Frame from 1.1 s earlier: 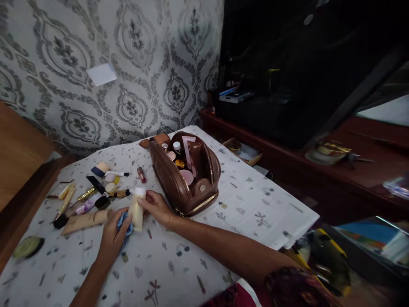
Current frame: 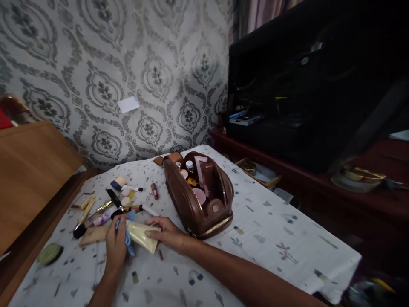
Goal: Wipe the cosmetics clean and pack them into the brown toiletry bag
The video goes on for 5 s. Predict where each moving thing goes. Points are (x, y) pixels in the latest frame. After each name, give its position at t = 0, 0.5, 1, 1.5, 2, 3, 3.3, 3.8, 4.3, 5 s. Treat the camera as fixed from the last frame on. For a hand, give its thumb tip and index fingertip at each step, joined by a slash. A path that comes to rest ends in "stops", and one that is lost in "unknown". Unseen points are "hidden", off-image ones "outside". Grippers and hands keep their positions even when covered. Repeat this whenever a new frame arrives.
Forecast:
cream tube with white cap: (141, 235) (141, 232) (140, 236) (145, 232) (138, 227) (158, 232) (153, 237) (145, 237) (157, 240) (154, 244)
blue cleaning cloth: (128, 235) (126, 240) (128, 244) (131, 240) (124, 241) (145, 241) (137, 255) (129, 247) (153, 234) (138, 244)
left hand: (125, 216)/(129, 219) (122, 218)/(129, 222) (123, 217)/(131, 224) (128, 220)/(135, 228) (121, 217)/(129, 224) (134, 223)/(147, 222) (123, 225)/(147, 223) (130, 221)/(131, 221) (151, 244)/(159, 234) (141, 220)/(141, 225)
right hand: (144, 235)/(144, 227) (144, 224)/(145, 228) (139, 243)/(138, 230) (147, 217)/(150, 224) (138, 238)/(145, 211) (151, 244)/(155, 219) (151, 251)/(164, 211) (153, 261)/(151, 225) (157, 248)/(155, 239) (160, 259)/(158, 232)

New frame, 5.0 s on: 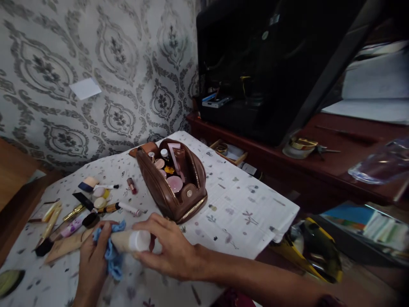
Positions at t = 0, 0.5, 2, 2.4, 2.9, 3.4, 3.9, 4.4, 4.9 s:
cream tube with white cap: (129, 241) (199, 222) hidden hidden hidden hidden (159, 171) stops
blue cleaning cloth: (112, 246) hidden (159, 207) stops
right hand: (132, 258)/(129, 230) (189, 252)/(177, 210) (161, 175)/(159, 178) (160, 172)/(154, 173) (158, 169)/(155, 171) (149, 164)/(153, 167) (171, 130)/(169, 137) (197, 145)/(194, 147) (183, 153)/(182, 153)

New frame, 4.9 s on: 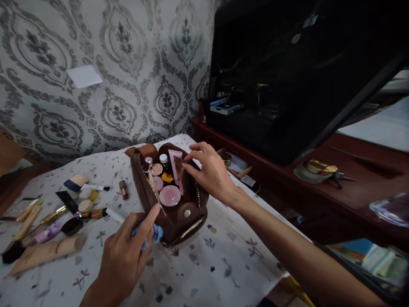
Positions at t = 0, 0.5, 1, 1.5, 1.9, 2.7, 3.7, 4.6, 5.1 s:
blue cleaning cloth: (151, 235) (154, 234) (152, 232) (153, 231) (152, 232) (151, 233) (128, 245) (94, 235) (67, 183)
left hand: (147, 228)/(158, 204) (147, 229)/(158, 206) (143, 227)/(158, 205) (143, 227)/(158, 206) (140, 230)/(156, 206) (145, 228)/(157, 205) (130, 240)/(130, 217) (91, 231)/(98, 223) (65, 181)/(62, 175)
right hand: (185, 163)/(184, 164) (185, 163)/(184, 166) (188, 164)/(185, 168) (188, 162)/(186, 169) (183, 161)/(181, 167) (184, 161)/(176, 161) (175, 172)/(171, 168) (100, 278)/(93, 291) (104, 267)/(101, 268)

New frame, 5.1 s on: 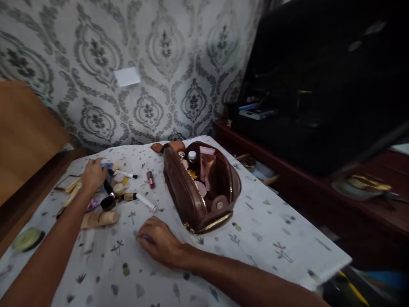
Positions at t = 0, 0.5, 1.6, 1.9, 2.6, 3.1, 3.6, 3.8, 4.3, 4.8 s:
blue cleaning cloth: (107, 166) (109, 168) (125, 177) (116, 177) (114, 177) (137, 228) (139, 231) (136, 237) (137, 235) (142, 226)
small jar with yellow lid: (121, 179) (121, 179) hidden hidden (120, 173) (151, 208) (148, 215) (146, 215) (149, 216) (145, 215)
beige foundation bottle with navy band: (111, 167) (111, 167) (131, 178) (128, 184) stops
left hand: (106, 164)/(103, 159) (116, 169)/(110, 167) (131, 179)/(128, 175) (122, 171)/(122, 172) (118, 173)/(116, 167) (146, 212)/(148, 203) (147, 223)/(145, 211) (141, 217)/(144, 215) (146, 222)/(145, 210) (143, 223)/(147, 209)
right hand: (139, 240)/(136, 240) (139, 238)/(139, 241) (141, 235)/(138, 240) (141, 236)/(138, 240) (141, 232)/(138, 236) (148, 210)/(147, 210) (146, 212)/(149, 214) (144, 218)/(147, 211) (145, 213)/(148, 214) (141, 219)/(145, 214)

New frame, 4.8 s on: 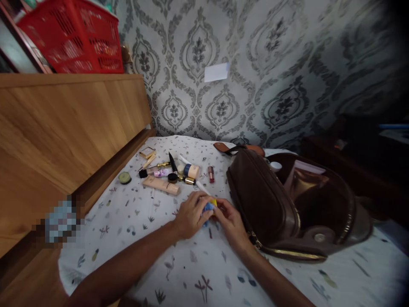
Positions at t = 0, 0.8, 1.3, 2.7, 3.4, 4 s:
blue cleaning cloth: (208, 211) (191, 222) (185, 220) (208, 236) (208, 245) (209, 248)
small jar with yellow lid: (212, 203) (204, 212) (199, 214) (226, 217) (223, 221) (221, 224)
left hand: (212, 210)/(215, 199) (203, 192)/(200, 204) (202, 195)/(198, 201) (217, 214)/(217, 199) (220, 210)/(223, 214) (217, 214)/(218, 212)
right hand: (211, 205)/(210, 203) (203, 220)/(200, 206) (202, 222)/(199, 209) (222, 226)/(227, 207) (218, 229)/(219, 208) (215, 237)/(221, 209)

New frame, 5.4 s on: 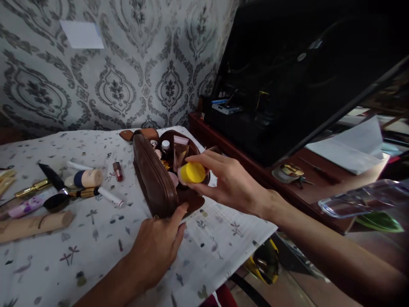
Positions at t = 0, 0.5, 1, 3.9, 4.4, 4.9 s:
blue cleaning cloth: hidden hidden hidden hidden outside (54, 206)
small jar with yellow lid: (192, 174) hidden hidden (179, 190) stops
right hand: (188, 181)/(183, 165) (186, 186)/(185, 189) (185, 186)/(181, 186) (192, 222)/(194, 230) (121, 251)/(119, 262) (117, 236)/(122, 246)

